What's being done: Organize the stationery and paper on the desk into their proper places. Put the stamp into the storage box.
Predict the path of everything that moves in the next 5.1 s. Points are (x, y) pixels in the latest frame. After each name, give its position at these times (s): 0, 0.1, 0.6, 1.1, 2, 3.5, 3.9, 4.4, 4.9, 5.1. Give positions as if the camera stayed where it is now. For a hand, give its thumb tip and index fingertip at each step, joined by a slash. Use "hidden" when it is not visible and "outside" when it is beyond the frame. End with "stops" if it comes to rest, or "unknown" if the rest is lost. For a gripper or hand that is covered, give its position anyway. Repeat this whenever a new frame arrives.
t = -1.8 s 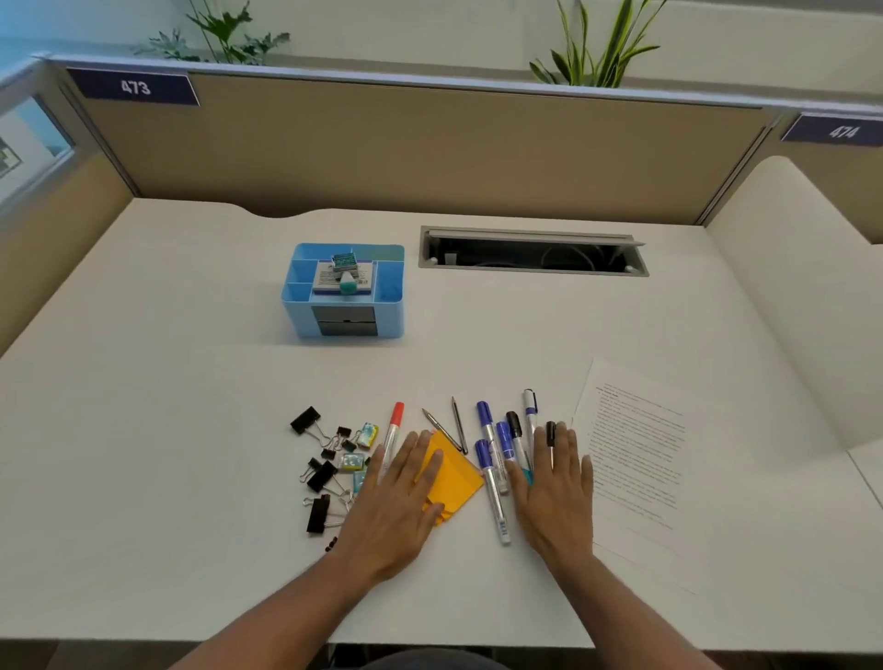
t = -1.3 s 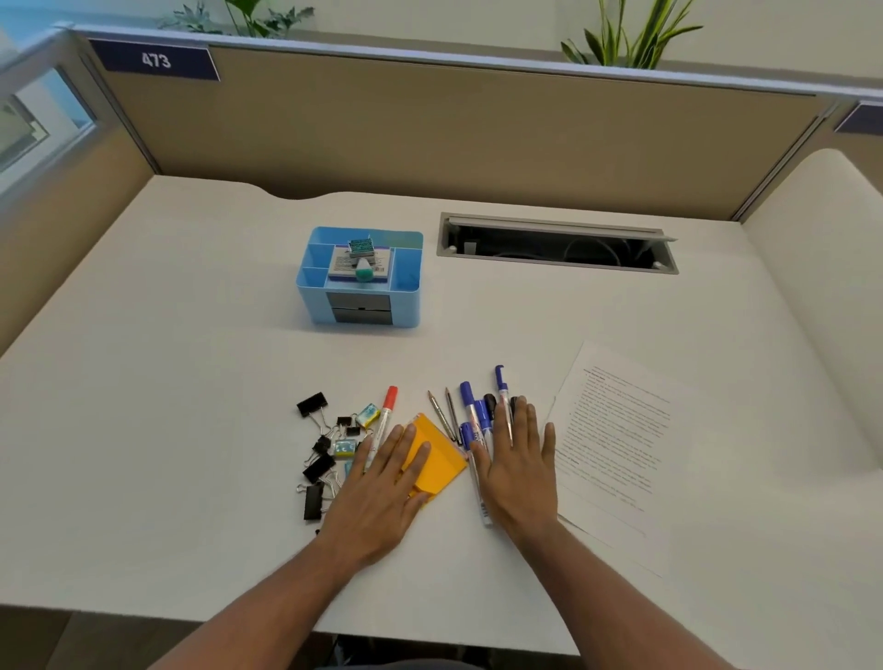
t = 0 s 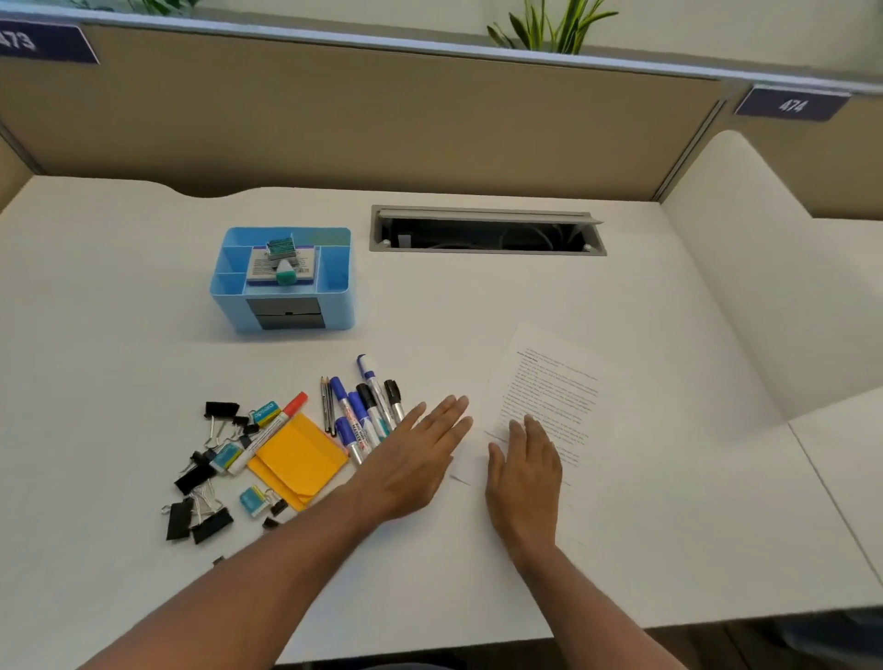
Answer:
printed paper sheet: (541, 417) (546, 419) (511, 396) (480, 382) (479, 372) stops
teal and grey stamp: (283, 261) (283, 261) (283, 261) (283, 261) (283, 261) (279, 236) (273, 239) (287, 245) (463, 343) (525, 383)
ink pad with lid: (280, 267) (280, 267) (280, 267) (280, 267) (280, 267) (275, 248) (270, 251) (276, 261) (283, 264) (283, 264)
left hand: (446, 455)/(463, 414) (460, 452)/(489, 413) (460, 454)/(465, 419) (450, 444)/(452, 404) (269, 293)/(253, 253) (246, 209)/(254, 232) (248, 209)/(254, 231) (251, 245)/(260, 242) (330, 279)/(333, 265) (441, 385)/(444, 356)
right hand: (499, 447)/(517, 427) (524, 460)/(544, 441) (525, 448)/(537, 422) (506, 432)/(514, 406) (327, 310)/(332, 290) (266, 229)/(280, 222) (262, 230)/(273, 222) (278, 248)/(290, 234) (456, 341)/(468, 326) (523, 381)/(532, 371)

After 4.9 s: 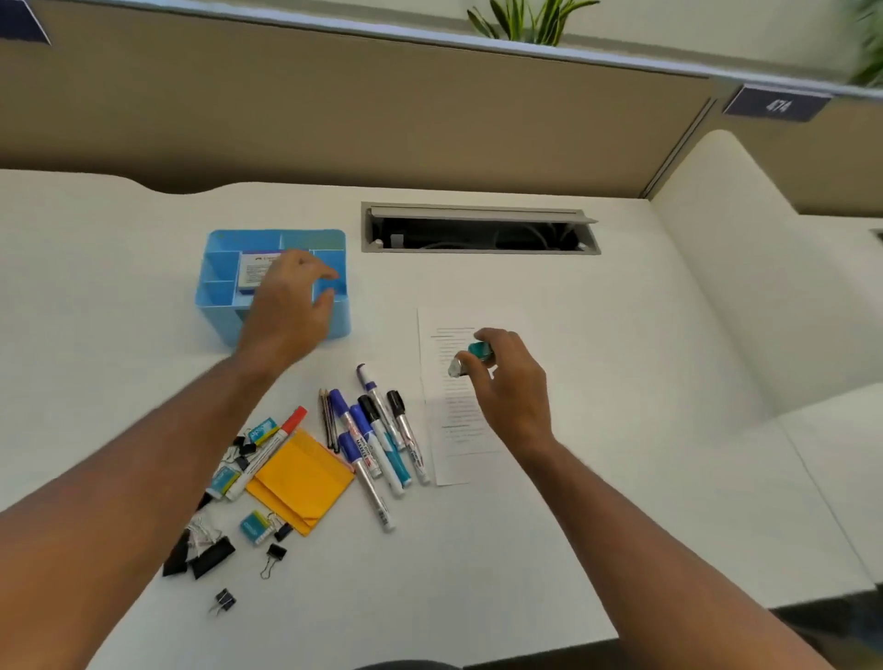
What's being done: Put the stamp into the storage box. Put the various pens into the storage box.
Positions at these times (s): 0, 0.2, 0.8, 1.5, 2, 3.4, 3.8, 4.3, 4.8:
teal and grey stamp: (472, 356) (540, 398) (564, 452) (567, 450) (542, 386) (243, 237) stops
slim blue and white marker: (378, 401) (378, 401) (378, 401) (378, 401) (378, 401) (378, 401) (378, 401) (384, 414) (343, 352)
left hand: (330, 292)/(332, 276) (449, 400)/(451, 369) (468, 467)/(467, 415) (469, 467)/(470, 411) (443, 387)/(443, 354) (267, 316)/(242, 274) (324, 365)/(336, 341) (367, 393)/(377, 377) (339, 345)/(351, 333)
right hand: (465, 355)/(477, 339) (535, 394)/(544, 384) (550, 447)/(563, 439) (554, 439)/(563, 439) (535, 382)/(543, 368) (275, 281)/(290, 261) (363, 311)/(368, 310) (399, 401)/(399, 389) (396, 389)/(402, 376)

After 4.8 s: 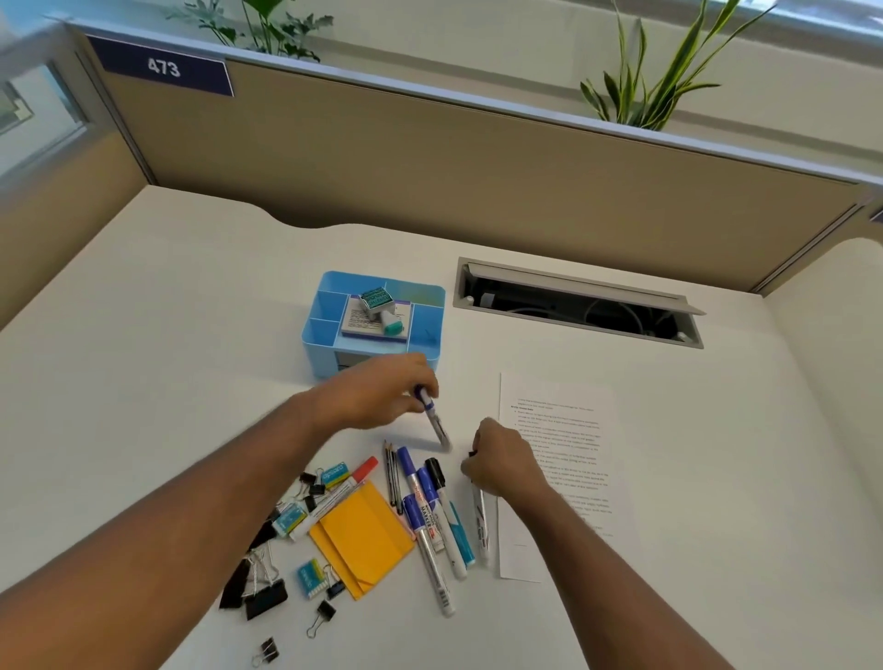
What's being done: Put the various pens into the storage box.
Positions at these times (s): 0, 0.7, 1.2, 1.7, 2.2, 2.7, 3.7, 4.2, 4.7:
slim blue and white marker: (432, 416) (412, 336) (420, 351) (420, 351) (420, 351) (420, 351) hidden hidden hidden
black-capped white marker: (480, 514) (436, 335) (431, 352) (431, 352) (431, 352) (431, 352) hidden hidden hidden
black-capped teal marker: (451, 512) (451, 512) (451, 512) (465, 537) (484, 388) (445, 334) hidden hidden hidden
blue-capped white marker: (419, 496) (419, 496) (419, 496) (426, 504) (416, 382) (418, 319) (416, 345) stops
blue-capped white marker: (429, 554) (429, 554) (429, 554) (429, 554) (429, 554) (429, 554) (428, 561) (425, 447) (421, 304)
blue-capped white marker: (441, 524) (441, 524) (441, 524) (441, 524) (441, 524) (441, 524) (458, 523) (472, 445) (454, 317)
left hand: (426, 405)/(439, 395) (417, 346)/(411, 316) (415, 427)/(424, 407) (406, 459)/(419, 450) (401, 355)/(409, 344) (417, 312)/(416, 294) (421, 508)/(434, 501) (428, 413)/(441, 414) (418, 300)/(411, 287)
right hand: (470, 457)/(477, 444) (441, 332)/(452, 320) (436, 437)/(433, 418) (434, 472)/(434, 456) (490, 365)/(501, 351) (452, 335)/(459, 322) (440, 471)/(457, 454) (478, 400)/(483, 391) (460, 320)/(466, 307)

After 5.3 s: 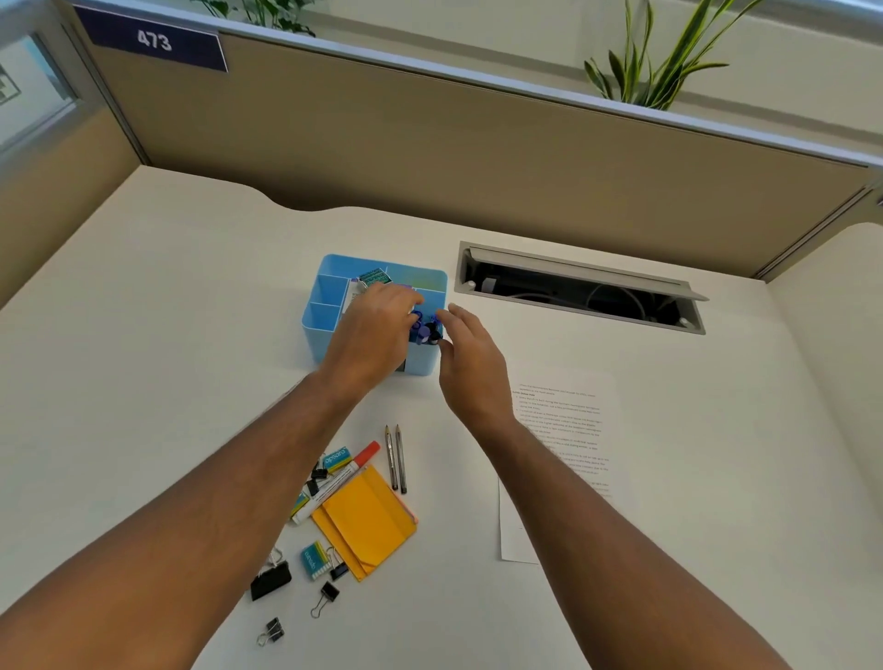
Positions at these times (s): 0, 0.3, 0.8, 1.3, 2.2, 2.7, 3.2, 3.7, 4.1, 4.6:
red-capped marker: (337, 482) (337, 482) (337, 482) (337, 482) (337, 482) (337, 482) (337, 482) (337, 482) (349, 473) (376, 376)
short dark pencil: (390, 457) (390, 457) (393, 473) (391, 481) (338, 346) (311, 274) (311, 285) (322, 291) stops
short grey pencil: (402, 459) (402, 459) (405, 433) hidden hidden (328, 283) (317, 286) (324, 294) stops
eraser in teal sleeve: (337, 460) (337, 460) (337, 460) (337, 460) (337, 460) (337, 460) (337, 460) (337, 460) (335, 463) (333, 395)
left hand: (415, 323)/(413, 296) (387, 393)/(386, 388) (406, 420)/(390, 416) (389, 420)/(385, 420) (378, 367)/(372, 368) (308, 260)/(304, 254) (314, 282)/(315, 273) (324, 391)/(329, 375) (342, 464)/(352, 440) (323, 402)/(335, 387)
right hand: (438, 345)/(441, 312) (431, 402)/(438, 387) (410, 436)/(408, 430) (409, 447)/(407, 431) (403, 394)/(399, 390) (352, 281)/(348, 277) (336, 299)/(327, 287) (373, 455)/(361, 438) (379, 451)/(372, 443) (405, 353)/(398, 341)

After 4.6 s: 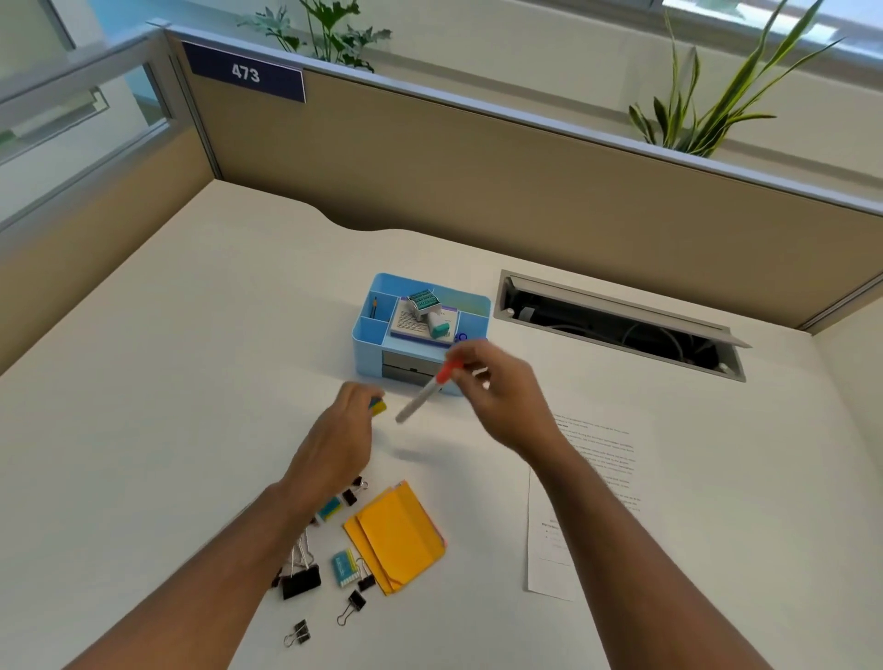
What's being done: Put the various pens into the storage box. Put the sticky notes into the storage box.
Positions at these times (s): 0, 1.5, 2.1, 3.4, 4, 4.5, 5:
red-capped marker: (426, 391) (472, 339) stops
eraser in teal sleeve: (328, 508) (328, 508) (328, 509) (367, 310) hidden hidden hidden
eraser in teal sleeve: (345, 568) (345, 568) (338, 570) (378, 329) hidden hidden hidden
left hand: (367, 412)/(379, 398) (358, 437)/(361, 435) (335, 518)/(345, 490) (365, 332)/(364, 305) (360, 389)/(367, 367) (389, 526)/(369, 496) (380, 518)/(370, 500)
right hand: (453, 372)/(447, 360) (361, 509)/(354, 499) (339, 579)/(335, 549) (385, 324)/(386, 322) (380, 413)/(382, 404) (408, 510)/(420, 487) (403, 511)/(424, 495)

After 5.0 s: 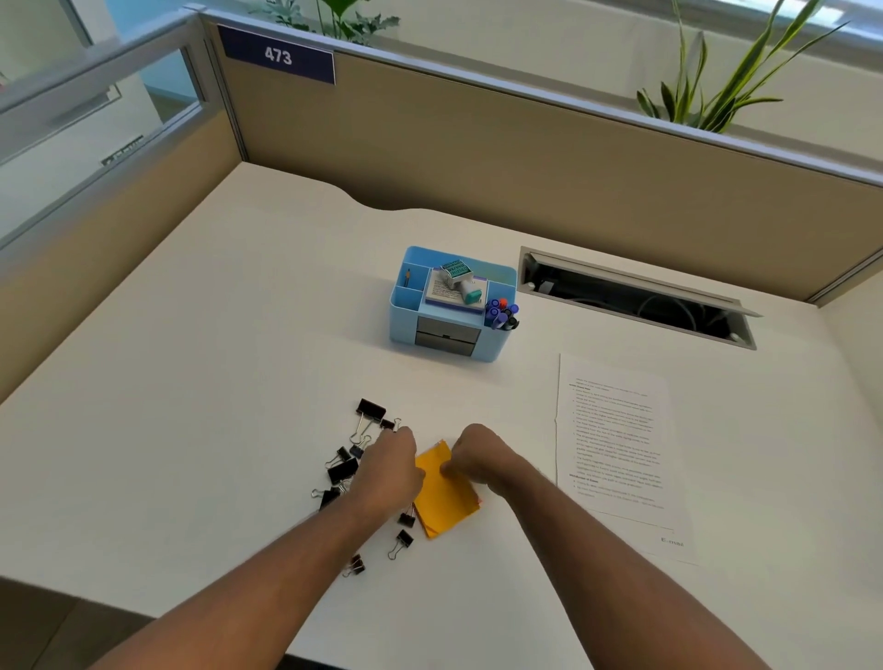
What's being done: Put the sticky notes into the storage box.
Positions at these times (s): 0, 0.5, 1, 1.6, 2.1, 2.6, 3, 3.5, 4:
orange sticky notes: (444, 492) (455, 485) (448, 327) (433, 228) (423, 234) (414, 242) (431, 233) (427, 252) (431, 254)
small black binder clip: (407, 519) (412, 505) (401, 455) stops
small black binder clip: hidden hidden hidden (408, 238) (397, 245) (379, 267) (424, 388) (432, 433) (423, 434)
left hand: (421, 467)/(411, 452) (433, 457)/(432, 447) (430, 315)/(430, 294) (404, 349)/(408, 299) (391, 301)/(390, 273) (375, 264)/(377, 261) (409, 390)/(426, 379) (415, 434)/(424, 434) (389, 393)/(398, 383)
right hand: (442, 462)/(459, 450) (461, 448)/(462, 431) (471, 313)/(471, 310) (461, 226)/(457, 223) (454, 232)/(448, 227) (445, 234)/(436, 230) (462, 227)/(457, 223) (450, 244)/(448, 239) (441, 307)/(440, 312)

